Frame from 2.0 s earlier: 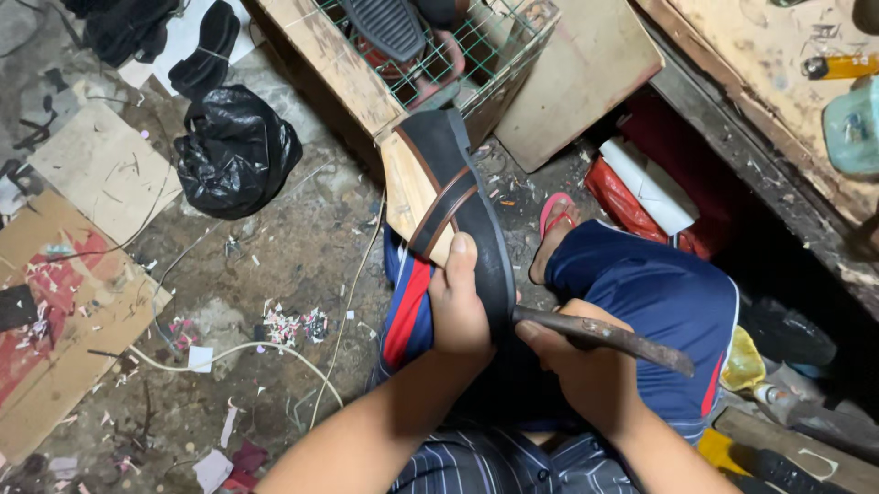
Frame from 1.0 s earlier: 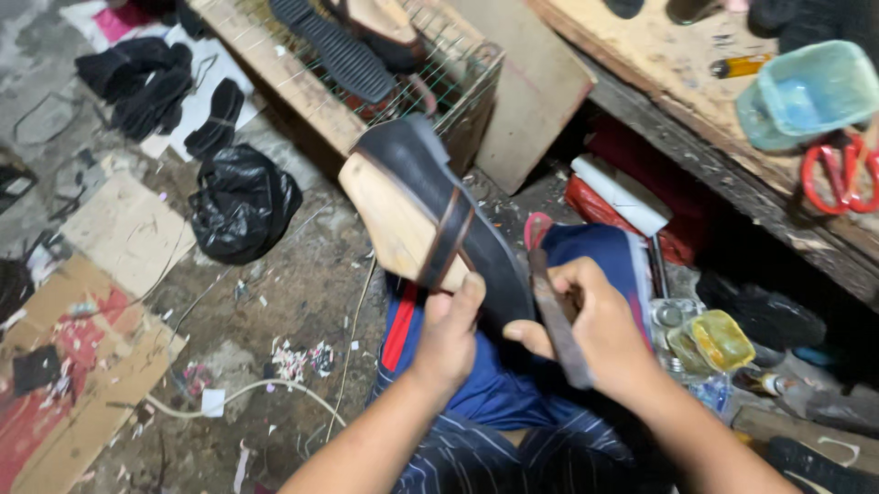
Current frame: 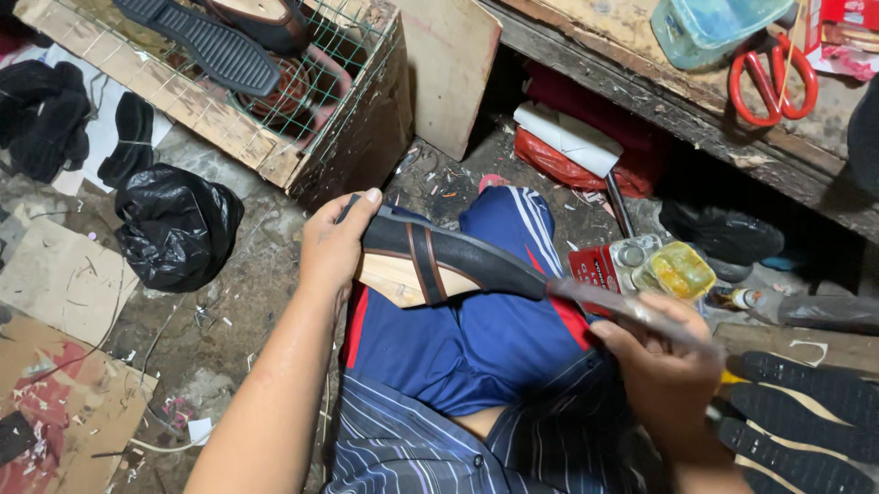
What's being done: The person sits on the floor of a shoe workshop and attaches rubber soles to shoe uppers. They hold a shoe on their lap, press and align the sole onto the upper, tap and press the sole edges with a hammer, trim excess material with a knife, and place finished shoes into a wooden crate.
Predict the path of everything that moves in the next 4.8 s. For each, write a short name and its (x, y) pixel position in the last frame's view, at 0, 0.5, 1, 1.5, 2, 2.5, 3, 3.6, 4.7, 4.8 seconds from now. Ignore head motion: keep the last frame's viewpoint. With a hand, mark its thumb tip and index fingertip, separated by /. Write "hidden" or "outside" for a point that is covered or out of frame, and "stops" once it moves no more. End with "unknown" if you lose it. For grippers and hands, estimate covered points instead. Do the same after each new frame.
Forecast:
black shoe with brown strap and ribbed sole on a wooden last: (439, 261) (432, 263) (412, 264) (432, 264) (434, 261) (429, 257) (432, 251) (428, 265) (459, 240) (459, 235)
cobbler's hammer with wooden handle: (635, 316) (591, 316) (510, 291) (615, 250) (606, 275) (536, 218) (496, 191) (553, 172) (687, 348) (516, 289)
left hand: (373, 196)/(377, 201) (371, 202)/(362, 193) (368, 219)/(353, 201) (379, 199)/(370, 200) (385, 200)/(382, 203) (388, 190)/(379, 195) (388, 182)/(374, 187) (374, 197)/(368, 193) (398, 238)/(376, 224) (402, 235)/(376, 220)
right hand: (608, 329)/(632, 299) (547, 315)/(550, 284) (485, 289)/(474, 271) (620, 276)/(612, 237) (564, 296)/(562, 287) (498, 256)/(504, 250) (462, 229)/(469, 223) (406, 244)/(422, 222) (519, 324)/(534, 299) (520, 328)/(537, 298)

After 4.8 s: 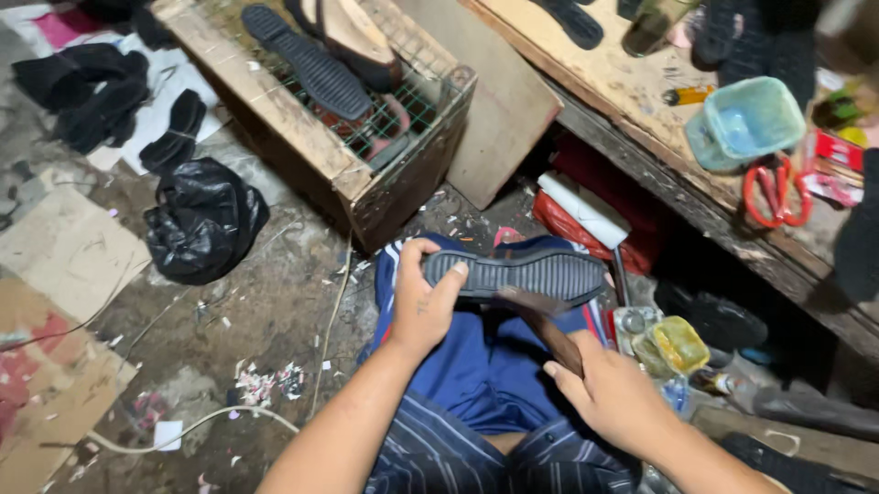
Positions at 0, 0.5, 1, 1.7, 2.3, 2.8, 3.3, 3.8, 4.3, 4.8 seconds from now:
cobbler's hammer with wooden handle: (549, 333) (678, 316) (735, 435) (781, 315) (790, 337) (654, 378) (796, 489) (641, 340) (610, 330) (547, 310)
left hand: (460, 266)/(438, 248) (457, 268)/(434, 246) (459, 274)/(436, 252) (447, 262)/(453, 255) (478, 277)/(481, 256) (472, 308)/(487, 260) (526, 291)/(563, 253) (522, 291)/(561, 255) (483, 323)/(481, 237) (456, 273)/(446, 258)
right hand: (551, 370)/(567, 346) (618, 376)/(633, 345) (615, 380)/(599, 376) (603, 362)/(604, 350) (628, 369)/(629, 355) (596, 392)/(617, 364) (624, 386)/(642, 377) (633, 380)/(642, 374) (601, 379)/(616, 362) (563, 370)/(572, 352)

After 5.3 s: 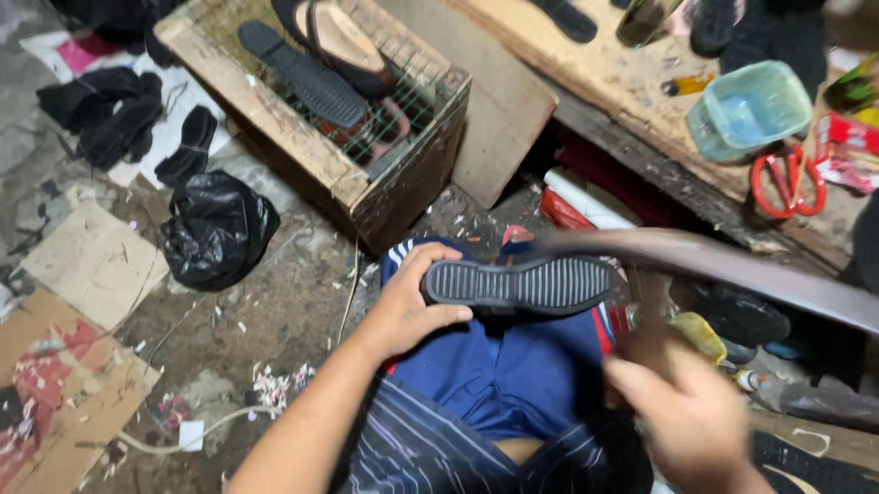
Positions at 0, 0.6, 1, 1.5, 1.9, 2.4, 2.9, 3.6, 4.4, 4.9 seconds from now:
black shoe with brown strap and ribbed sole on a wooden last: (518, 285) (520, 287) (497, 283) (516, 312) (406, 335) (433, 344) (428, 335) (423, 341) stops
cobbler's hammer with wooden handle: (652, 281) (517, 312) (599, 384) (584, 404) (589, 396) (539, 300) (488, 271) (539, 343) (474, 336) (491, 378)
left hand: (466, 318)/(454, 259) (467, 319)/(455, 262) (436, 264)/(434, 255) (438, 284)/(443, 272) (393, 270)/(396, 253) (465, 273)/(449, 286) (462, 274)/(449, 282) (434, 251)/(426, 280) stops
right hand: (610, 361)/(615, 355) (523, 362)/(534, 350) (612, 448)/(621, 423) (607, 406)/(633, 359) (608, 444)/(608, 411) (510, 330)/(514, 326) (468, 305)/(477, 294) (538, 366)/(517, 310) (468, 350)/(465, 313) (490, 384)/(478, 347)

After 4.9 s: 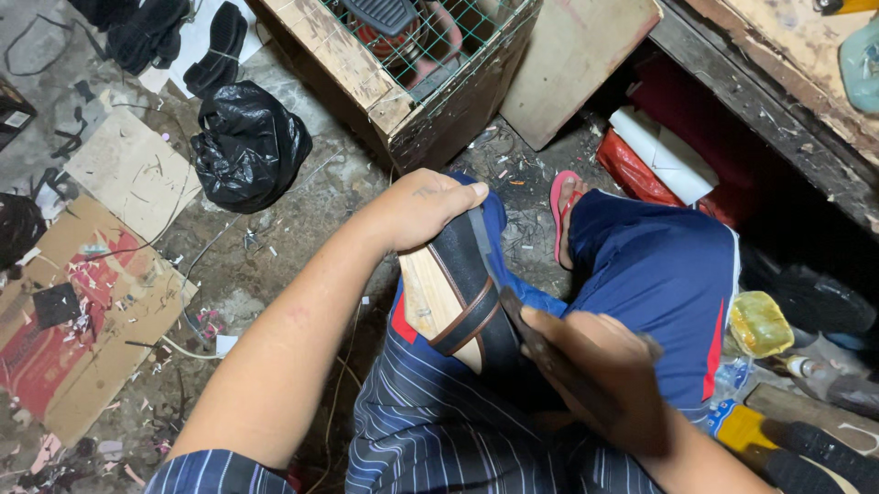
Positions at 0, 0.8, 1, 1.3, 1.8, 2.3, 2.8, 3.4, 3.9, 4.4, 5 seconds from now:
black shoe with brown strap and ribbed sole on a wooden last: (456, 288) (491, 229) (492, 258) (501, 265) (532, 308) (499, 279) (497, 299) (474, 292) (476, 307) (474, 312) (529, 287)
cobbler's hammer with wooden handle: (556, 360) (629, 359) (637, 366) (639, 369) (655, 385) (698, 428) (698, 428) (698, 428) (698, 428) (698, 428) hidden
left hand: (482, 190)/(471, 225) (496, 300)/(507, 177) (499, 317)/(507, 207) (506, 324)/(515, 216) (462, 258)/(406, 209) (417, 251)/(414, 197) (416, 245)/(416, 175) (483, 277)/(450, 175) (491, 312)/(476, 189) (467, 297)/(480, 191) (543, 320)/(538, 219)
right hand: (535, 350)/(528, 309) (624, 383)/(630, 329) (623, 392)/(631, 331) (612, 387)/(629, 334) (596, 370)/(583, 296) (611, 345)/(597, 267) (589, 381)/(579, 299) (534, 377)/(521, 316) (535, 398)/(509, 343) (528, 412)/(507, 352) (549, 369)/(587, 285)

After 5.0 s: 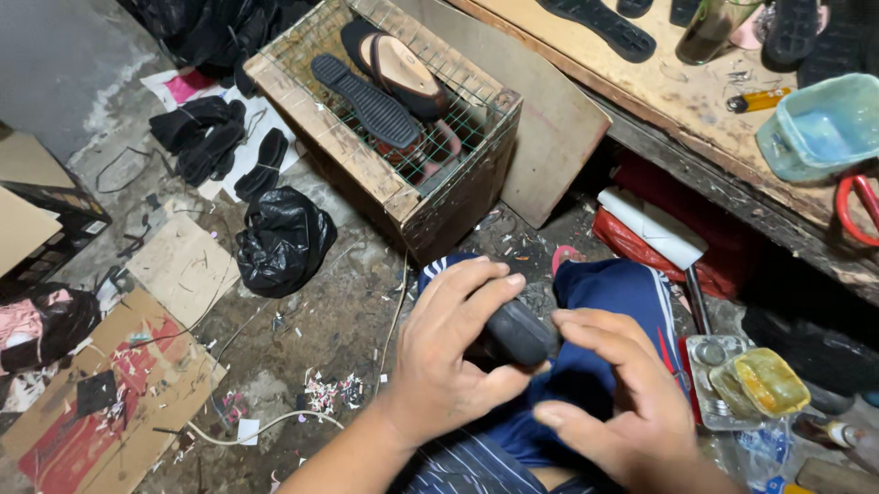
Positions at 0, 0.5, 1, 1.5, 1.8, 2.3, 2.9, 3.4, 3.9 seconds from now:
black shoe with brown strap and ribbed sole on a wooden last: (514, 333) (521, 344) (535, 306) (546, 307) (547, 302) (543, 296) (611, 365) (565, 327) (519, 294)
cobbler's hammer with wooden handle: hidden hidden (644, 440) (866, 358) (710, 338) (681, 370) hidden hidden hidden
left hand: (531, 364)/(512, 278) (520, 383)/(519, 275) (559, 303)/(566, 255) (563, 305)/(574, 268) (564, 301)/(573, 274) (554, 315)/(573, 269) (561, 392)/(618, 363) (486, 332)/(503, 303) (448, 318)/(473, 302)
right hand: (546, 414)/(567, 334) (558, 389)/(566, 344) outside/(678, 480) (774, 395)/(806, 379) (668, 377)/(699, 357) (648, 420)/(654, 391) (673, 381)/(649, 340) (664, 318)/(650, 303) (671, 346)/(657, 344)

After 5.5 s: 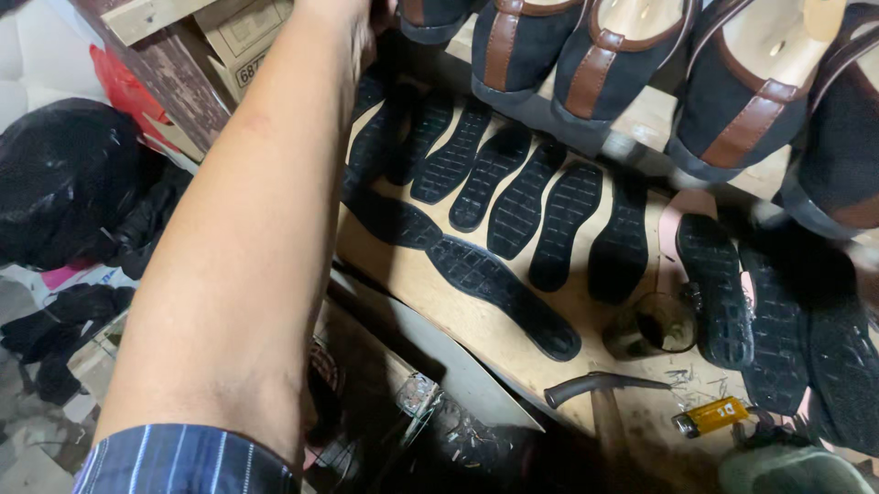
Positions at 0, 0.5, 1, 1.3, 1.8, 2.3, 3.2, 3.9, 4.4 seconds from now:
black shoe with pink unsoled bottom on a wooden last: hidden hidden (189, 47) (237, 243) (374, 474) outside (184, 477) outside outside
black shoe with brown trim on a wooden last: (270, 364) (270, 364) (270, 364) (270, 364) (270, 364) (270, 364) (279, 335) (240, 341) (243, 374)

